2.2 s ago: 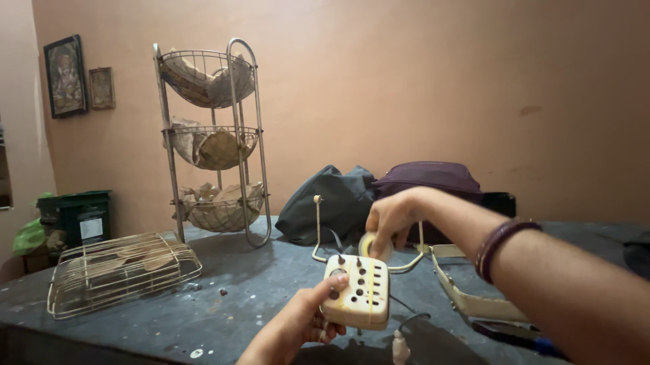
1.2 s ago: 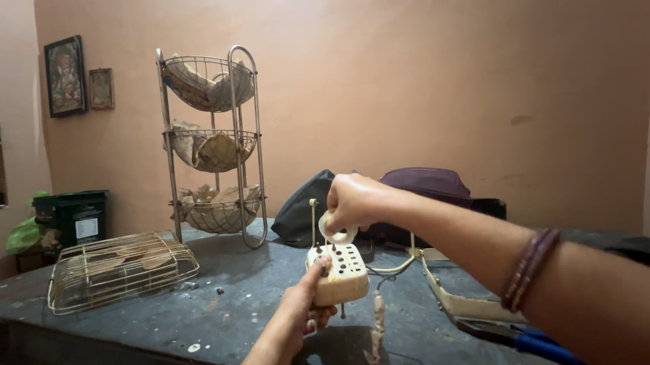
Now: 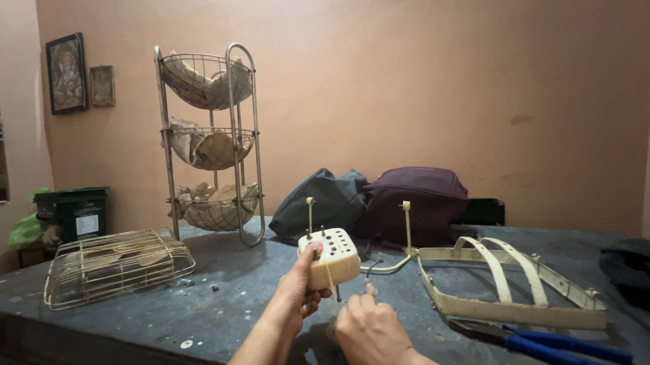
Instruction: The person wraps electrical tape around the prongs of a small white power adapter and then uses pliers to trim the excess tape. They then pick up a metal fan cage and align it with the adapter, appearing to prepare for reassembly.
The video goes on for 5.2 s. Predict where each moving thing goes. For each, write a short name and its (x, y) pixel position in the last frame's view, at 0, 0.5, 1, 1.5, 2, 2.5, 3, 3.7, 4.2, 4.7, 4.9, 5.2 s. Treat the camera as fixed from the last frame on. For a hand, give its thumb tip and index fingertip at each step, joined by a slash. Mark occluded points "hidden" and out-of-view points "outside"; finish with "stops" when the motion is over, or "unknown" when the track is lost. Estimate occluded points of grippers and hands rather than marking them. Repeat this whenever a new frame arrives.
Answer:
small cream-white adapter box with vent holes: (330, 258) (334, 254) (340, 253) (341, 243) (326, 251) (321, 250) (343, 269) (357, 280) (354, 279) (365, 283) (368, 289) (367, 294)
small yellowish tape roll: (336, 330) (334, 327) (332, 328) (338, 318) (337, 318) (353, 298) (359, 266) (367, 220) (381, 260) (383, 311) (381, 330) (375, 331)
left hand: (314, 244)/(328, 271) (319, 241)/(332, 269) (322, 240)/(337, 267) (322, 232)/(340, 262) (306, 241)/(325, 275) (303, 239)/(323, 270) (324, 257)/(340, 291) (342, 261)/(347, 297) (353, 253)/(343, 281) (376, 272)/(338, 264) (380, 279)/(344, 267) (386, 281)/(350, 271)
right hand: (348, 328)/(356, 321) (374, 269)/(377, 263) (348, 340)/(343, 320) (347, 319)/(345, 315) (341, 313)/(333, 298) (356, 291)/(350, 292) (347, 251)/(343, 247) (361, 217)/(359, 211) (375, 254)/(373, 247) (384, 300)/(385, 296) (386, 319)/(385, 316) (382, 325)/(378, 319)

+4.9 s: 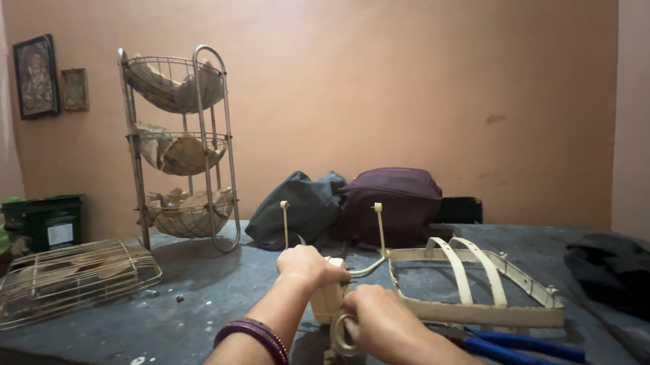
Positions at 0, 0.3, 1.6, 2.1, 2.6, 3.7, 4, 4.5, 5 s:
small cream-white adapter box with vent holes: (328, 292) (327, 297) (339, 306) (339, 306) (339, 306) (338, 284) (337, 282) (338, 279) (330, 285)
small yellowish tape roll: (346, 333) (337, 334) (317, 301) (293, 286) (280, 290) hidden hidden (261, 332) (261, 332)
left hand: (347, 280)/(313, 270) (353, 282)/(319, 274) (327, 299)/(325, 302) (327, 295)/(323, 294) (335, 301)/(334, 292) (321, 302)/(319, 300) (320, 301)/(317, 300) (313, 300)/(314, 301) (320, 290)/(322, 285)
right hand: (351, 321)/(351, 318) (346, 328)/(343, 322) (334, 298)/(350, 293) (318, 277)/(336, 282) (295, 280)/(309, 275) (333, 308)/(328, 290) (329, 307)/(331, 297) (328, 304)/(324, 298) (327, 295)/(329, 289)

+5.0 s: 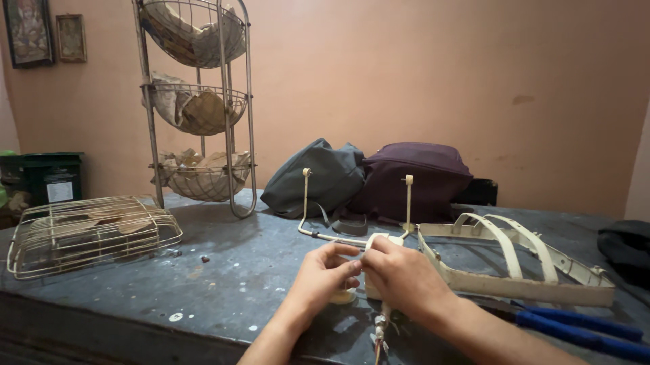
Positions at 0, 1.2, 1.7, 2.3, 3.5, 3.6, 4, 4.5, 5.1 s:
small cream-white adapter box with vent holes: (380, 259) (380, 271) (380, 269) (382, 271) (379, 260) (378, 260) (378, 258) (378, 256) (383, 273)
right hand: (365, 269)/(368, 264) (367, 257)/(363, 252) (369, 259)/(371, 254) (385, 260)/(376, 253) (371, 276)/(377, 273) (373, 279)/(378, 275) (370, 281)/(370, 276) (377, 282)/(370, 272) (364, 267)/(364, 265)

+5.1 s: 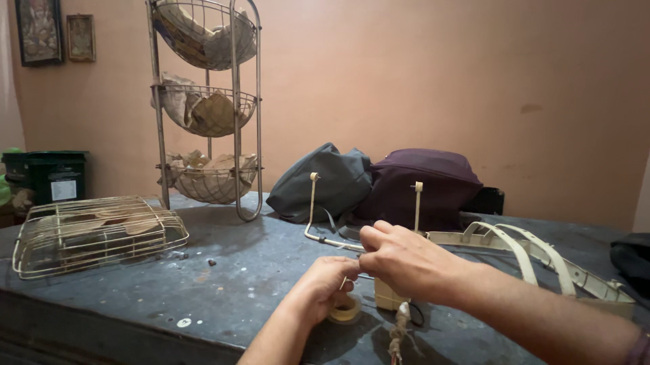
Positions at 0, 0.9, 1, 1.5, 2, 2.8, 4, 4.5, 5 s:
blue-handled pliers: (544, 330) (544, 330) (544, 330) (544, 330) (544, 330) (544, 330) (544, 330) (544, 338) (535, 290)
left hand: (359, 267)/(361, 271) (370, 265)/(369, 267) (369, 265)/(366, 267) (370, 265)/(363, 262) (370, 265)/(371, 267) (363, 264)/(361, 268) (357, 248)/(353, 250) (435, 244)/(428, 242) (350, 261)/(341, 261)
right hand: (375, 275)/(374, 272) (374, 259)/(371, 257) (374, 258)/(371, 256) (375, 261)/(373, 255) (384, 256)/(379, 250) (386, 265)/(388, 267) (425, 233)/(423, 228) (568, 361)/(554, 340) (546, 310)/(514, 277)

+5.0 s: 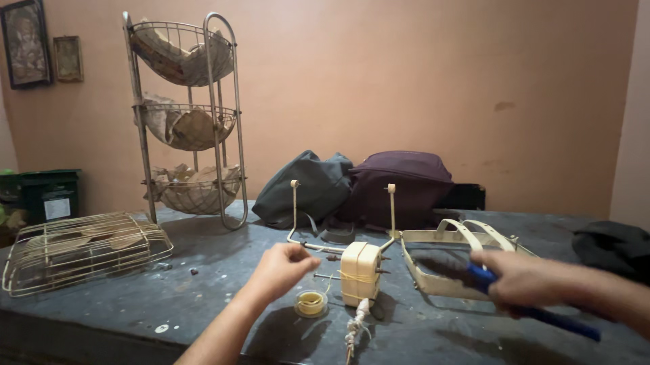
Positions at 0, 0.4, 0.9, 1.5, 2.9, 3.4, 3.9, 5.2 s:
blue-handled pliers: (481, 277) (405, 275) (391, 275) (343, 277) (345, 294) (338, 285) stops
left hand: (319, 260)/(312, 261) (319, 292)/(314, 285) (328, 289)/(322, 283) (312, 274)/(311, 275) (308, 271)/(303, 269) (311, 271)/(306, 269) (310, 271)/(308, 269) (306, 267)/(303, 266)
right hand: (494, 295)/(470, 267) (418, 300)/(410, 296) (404, 290)/(397, 295) (370, 290)/(345, 266) (379, 297)/(359, 313) (373, 283)/(361, 301) (375, 289)/(369, 302) (378, 312)/(357, 302)

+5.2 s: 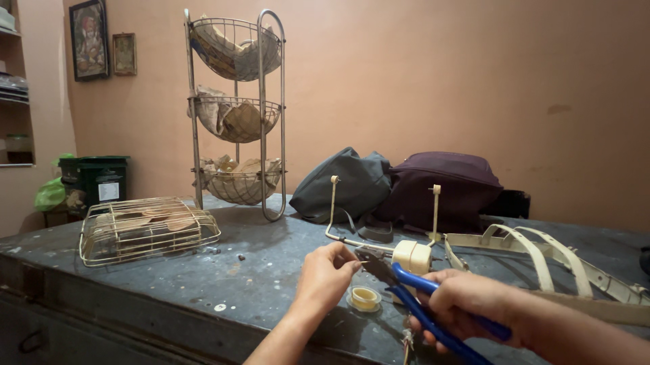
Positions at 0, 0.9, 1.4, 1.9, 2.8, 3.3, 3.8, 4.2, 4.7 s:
small yellowish tape roll: (365, 299) (365, 299) (365, 299) (371, 302) (381, 301) (382, 302) (386, 304) (387, 307) (379, 307)
blue-handled pliers: (399, 282) (404, 283) (400, 282) (403, 281) (429, 277) stops
left hand: (357, 263)/(353, 262) (359, 257)/(355, 259) (366, 257)/(363, 256) (367, 255)/(364, 255) (382, 249)/(380, 246) (381, 246)/(373, 238) (387, 252)/(382, 241) (392, 256)/(387, 244) (387, 260)/(371, 244)
right hand: (437, 314)/(411, 302) (433, 307)/(413, 306) (421, 297)/(411, 303) (441, 319)/(411, 303) (468, 318)/(453, 301) (484, 321)/(451, 301) (485, 323)/(433, 291) (471, 310)/(438, 297) (472, 322)/(438, 295)

